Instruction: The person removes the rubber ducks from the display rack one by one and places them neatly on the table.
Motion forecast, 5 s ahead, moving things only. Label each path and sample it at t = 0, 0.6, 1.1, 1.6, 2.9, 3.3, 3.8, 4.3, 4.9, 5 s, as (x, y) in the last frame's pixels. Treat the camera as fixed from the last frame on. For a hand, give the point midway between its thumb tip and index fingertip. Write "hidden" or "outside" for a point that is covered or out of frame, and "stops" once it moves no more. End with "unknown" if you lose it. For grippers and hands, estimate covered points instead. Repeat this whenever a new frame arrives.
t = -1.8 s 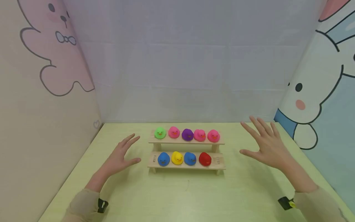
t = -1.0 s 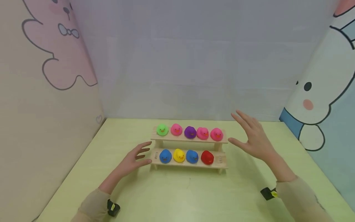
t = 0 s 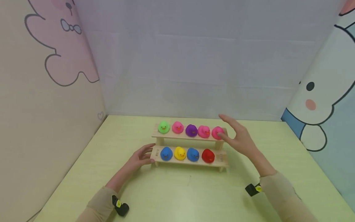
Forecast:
pink rubber duck: (218, 133) (218, 133) (218, 133) (219, 132) (232, 133) (232, 137) stops
right hand: (218, 126) (217, 131) (217, 132) (219, 131) (231, 132) (231, 136) stops

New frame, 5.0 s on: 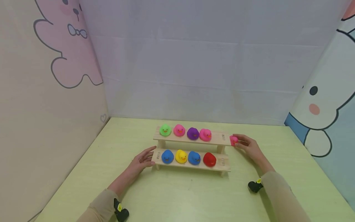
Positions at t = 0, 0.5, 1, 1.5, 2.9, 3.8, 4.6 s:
right hand: (233, 139) (233, 139) (232, 139) (232, 129) (209, 124) (206, 132) (205, 134)

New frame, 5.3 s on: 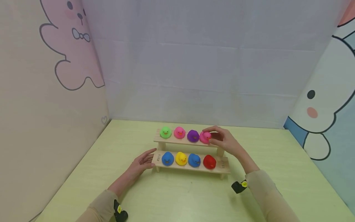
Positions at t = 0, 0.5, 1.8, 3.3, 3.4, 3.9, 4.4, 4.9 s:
pink rubber duck: (205, 137) (208, 136) (238, 127) (245, 144) stops
right hand: (205, 136) (208, 133) (239, 127) (246, 142) stops

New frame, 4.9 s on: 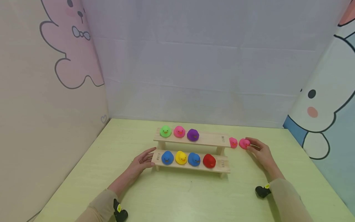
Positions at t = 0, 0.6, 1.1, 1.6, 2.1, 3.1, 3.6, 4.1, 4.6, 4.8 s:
right hand: (246, 142) (246, 142) (246, 142) (246, 142) (246, 141) (243, 128) (228, 118) (209, 118) (197, 126) (194, 129)

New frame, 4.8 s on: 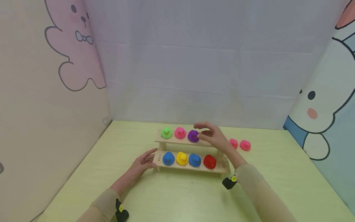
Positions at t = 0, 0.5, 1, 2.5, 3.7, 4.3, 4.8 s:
purple rubber duck: (193, 136) (193, 136) (193, 136) (196, 132) (258, 136) (260, 147) (260, 147)
right hand: (195, 130) (194, 134) (193, 135) (197, 131) (259, 134) (263, 145) (263, 145)

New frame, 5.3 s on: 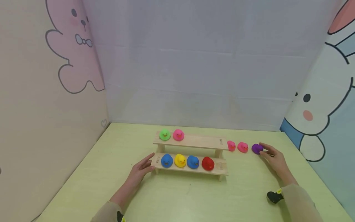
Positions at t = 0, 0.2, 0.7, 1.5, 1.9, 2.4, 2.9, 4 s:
right hand: (259, 147) (260, 147) (260, 147) (260, 147) (259, 147) (249, 132) (222, 120) (178, 130)

